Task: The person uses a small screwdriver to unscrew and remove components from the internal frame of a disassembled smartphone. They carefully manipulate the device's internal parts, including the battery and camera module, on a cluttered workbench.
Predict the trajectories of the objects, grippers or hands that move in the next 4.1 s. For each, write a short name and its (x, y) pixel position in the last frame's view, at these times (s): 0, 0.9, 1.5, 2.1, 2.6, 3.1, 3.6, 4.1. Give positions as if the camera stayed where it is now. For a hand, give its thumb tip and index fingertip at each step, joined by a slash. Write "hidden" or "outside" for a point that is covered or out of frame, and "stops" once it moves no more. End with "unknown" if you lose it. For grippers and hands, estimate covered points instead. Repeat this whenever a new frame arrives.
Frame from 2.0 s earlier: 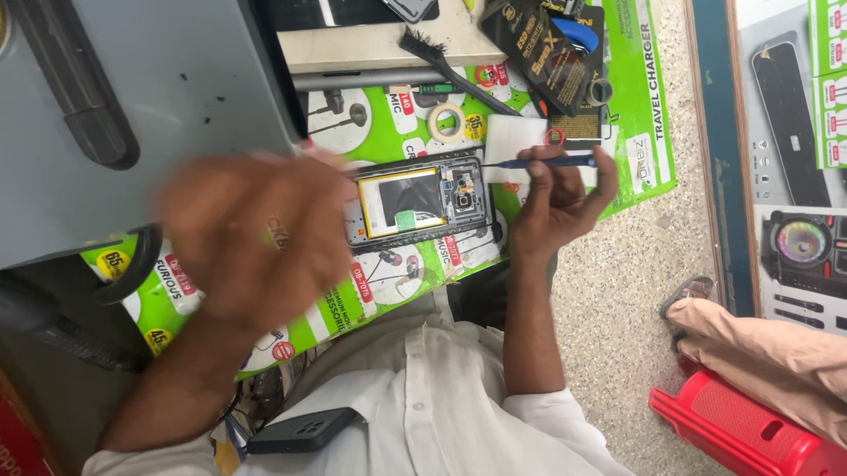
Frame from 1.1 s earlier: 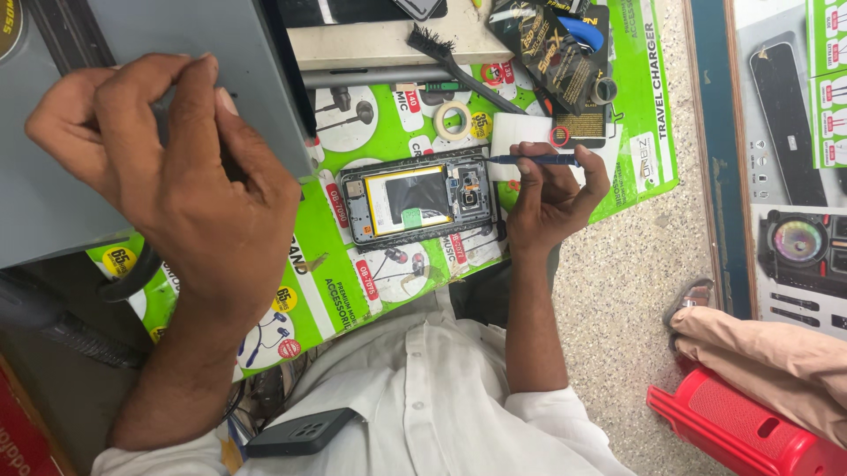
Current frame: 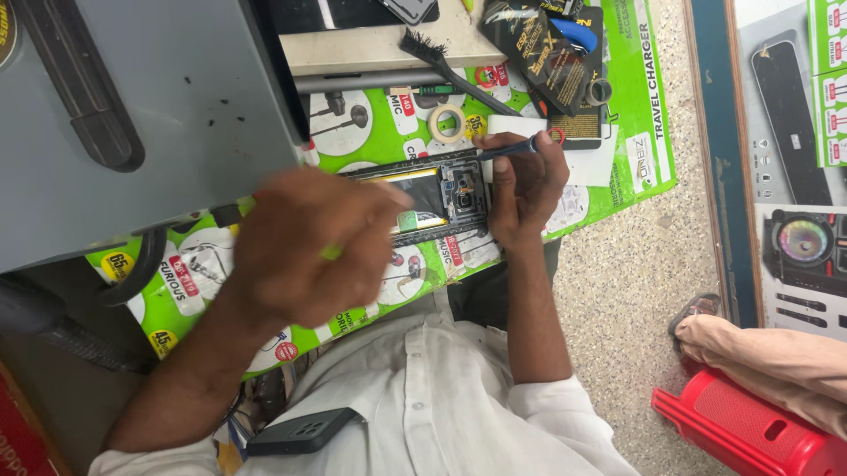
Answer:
small blue screwdriver: (506, 151) (509, 161) (513, 160) (529, 152) (538, 160) (501, 179) (532, 148) (524, 159)
left hand: (380, 221)/(393, 212) (401, 255)/(414, 174) (402, 255)/(414, 174) (402, 258)/(415, 174) (411, 253)/(417, 171) (435, 209)/(419, 205) (200, 118)/(198, 101) (195, 127)/(194, 82)
right hand: (498, 163)/(541, 134) (499, 161)/(545, 145) (496, 164)/(550, 148) (507, 157)/(565, 139) (513, 165)/(585, 144) (483, 186)/(550, 155) (517, 150)/(584, 124) (503, 161)/(560, 138)

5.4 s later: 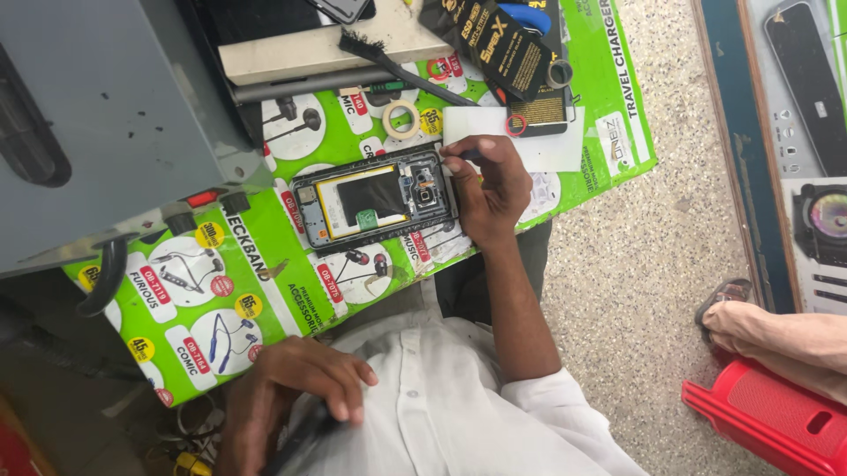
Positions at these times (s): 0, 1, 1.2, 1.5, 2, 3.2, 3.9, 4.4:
small blue screwdriver: (466, 155) (471, 157) (473, 156) (474, 156) (474, 156) (483, 148) (483, 146) (476, 147)
smartphone in dark case: (302, 436) (311, 359) (315, 356) (318, 357) (316, 367) (325, 430) (300, 445) (294, 462)
left hand: outside/(328, 415) (235, 303)/(345, 305) (244, 294)/(343, 292) (249, 291)/(350, 299) (248, 312)/(346, 303) outside outside outside/(335, 459)
right hand: (450, 163)/(482, 136) (456, 161)/(489, 140) (456, 164)/(491, 142) (457, 162)/(492, 141) (462, 158)/(497, 139) (472, 156)/(507, 124) (476, 149)/(515, 118) (461, 151)/(496, 124)

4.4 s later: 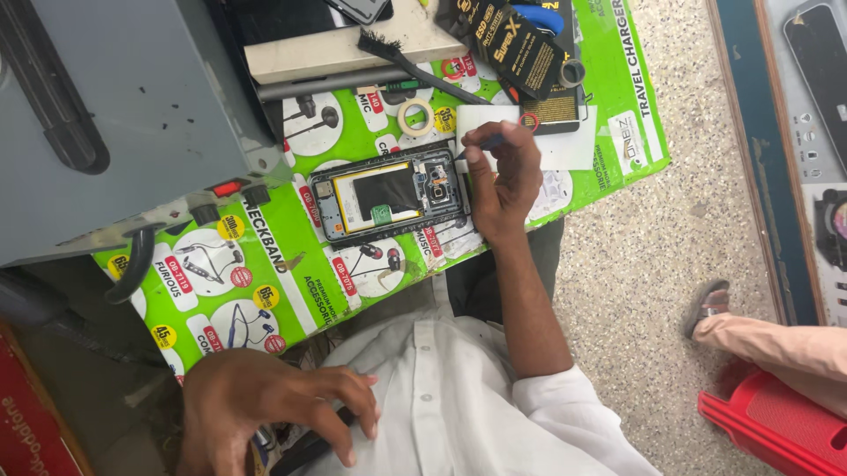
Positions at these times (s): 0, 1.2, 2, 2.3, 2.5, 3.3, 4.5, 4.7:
small blue screwdriver: (484, 144) (484, 153) (501, 149) (511, 141) (495, 143) (480, 150) (498, 146) (495, 145)
smartphone in dark case: (307, 450) (276, 410) stops
left hand: outside/(347, 447) (419, 239)/(413, 169) (418, 236)/(412, 165) (418, 237)/(413, 155) stops
right hand: (470, 149)/(504, 122) (474, 152)/(519, 134) (485, 152)/(543, 128) (495, 143)/(562, 117) (479, 147)/(532, 119) (478, 155)/(514, 133) (488, 149)/(538, 126) (486, 149)/(531, 125)

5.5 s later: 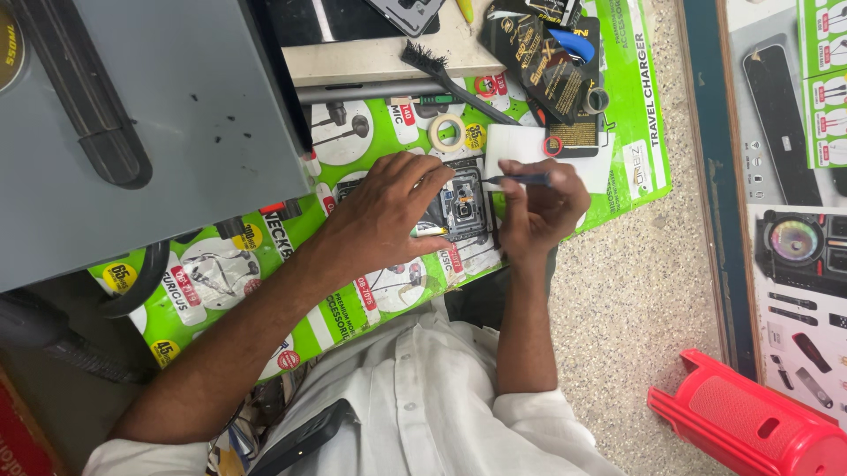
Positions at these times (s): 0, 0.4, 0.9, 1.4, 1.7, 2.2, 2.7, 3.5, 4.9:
small blue screwdriver: (519, 180) (522, 173) (534, 181) (529, 170) (528, 171) (533, 174) (528, 172) (530, 169) (547, 171)
right hand: (509, 176)/(561, 167) (520, 181)/(555, 164) (528, 179)/(581, 173) (519, 172)/(573, 158) (519, 172)/(572, 161) (524, 173)/(579, 162) (521, 173)/(573, 159) (522, 171)/(574, 154) (530, 170)/(592, 156)

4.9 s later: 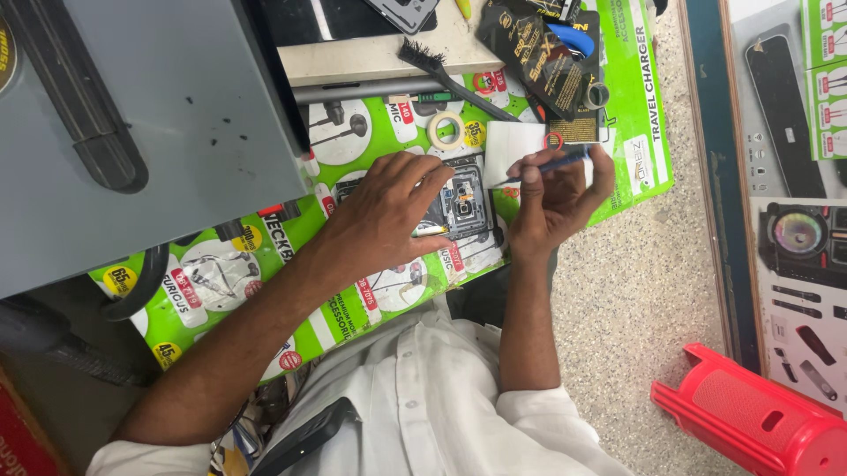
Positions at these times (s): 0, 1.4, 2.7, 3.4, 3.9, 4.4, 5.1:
small blue screwdriver: (545, 167) (476, 141) (534, 179) (519, 179) (530, 180) (524, 180) (517, 182)
left hand: (445, 253)/(447, 171) (444, 250)/(453, 141) (450, 253)/(459, 158) stops
right hand: (529, 166)/(591, 151) (473, 195)/(486, 164) (515, 177)/(573, 170) (513, 184)/(553, 176) (520, 179)/(567, 177) (501, 179)/(561, 178) (506, 181)/(546, 176)

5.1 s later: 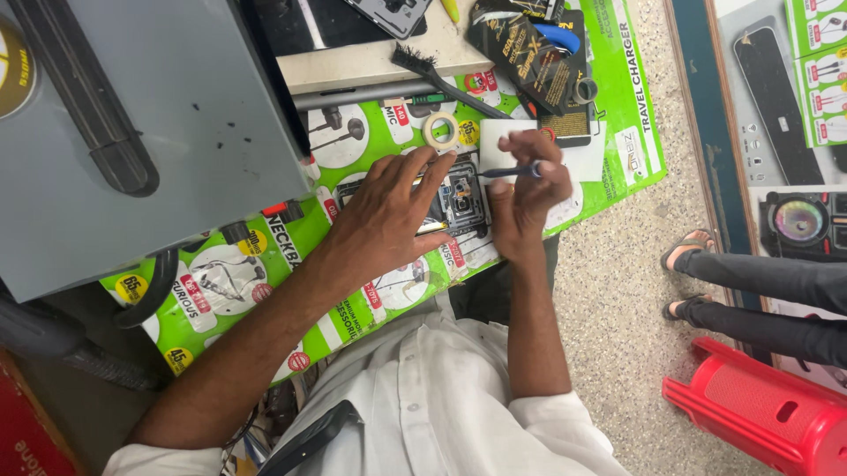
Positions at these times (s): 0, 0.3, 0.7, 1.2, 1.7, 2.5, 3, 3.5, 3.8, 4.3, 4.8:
small blue screwdriver: (508, 172) (513, 178) (542, 168) (525, 170) (523, 166) (512, 178) (501, 176) (537, 169) (520, 148) (487, 143) (464, 135)
right hand: (498, 173)/(535, 164) (491, 178)/(545, 173) (528, 168)/(593, 161) (508, 171)/(562, 168) (507, 169)/(558, 157) (489, 178)/(548, 178) (474, 187)/(535, 174) (520, 170)/(590, 152) (475, 178)/(478, 167) (476, 189)/(475, 176) (466, 179)/(476, 157)

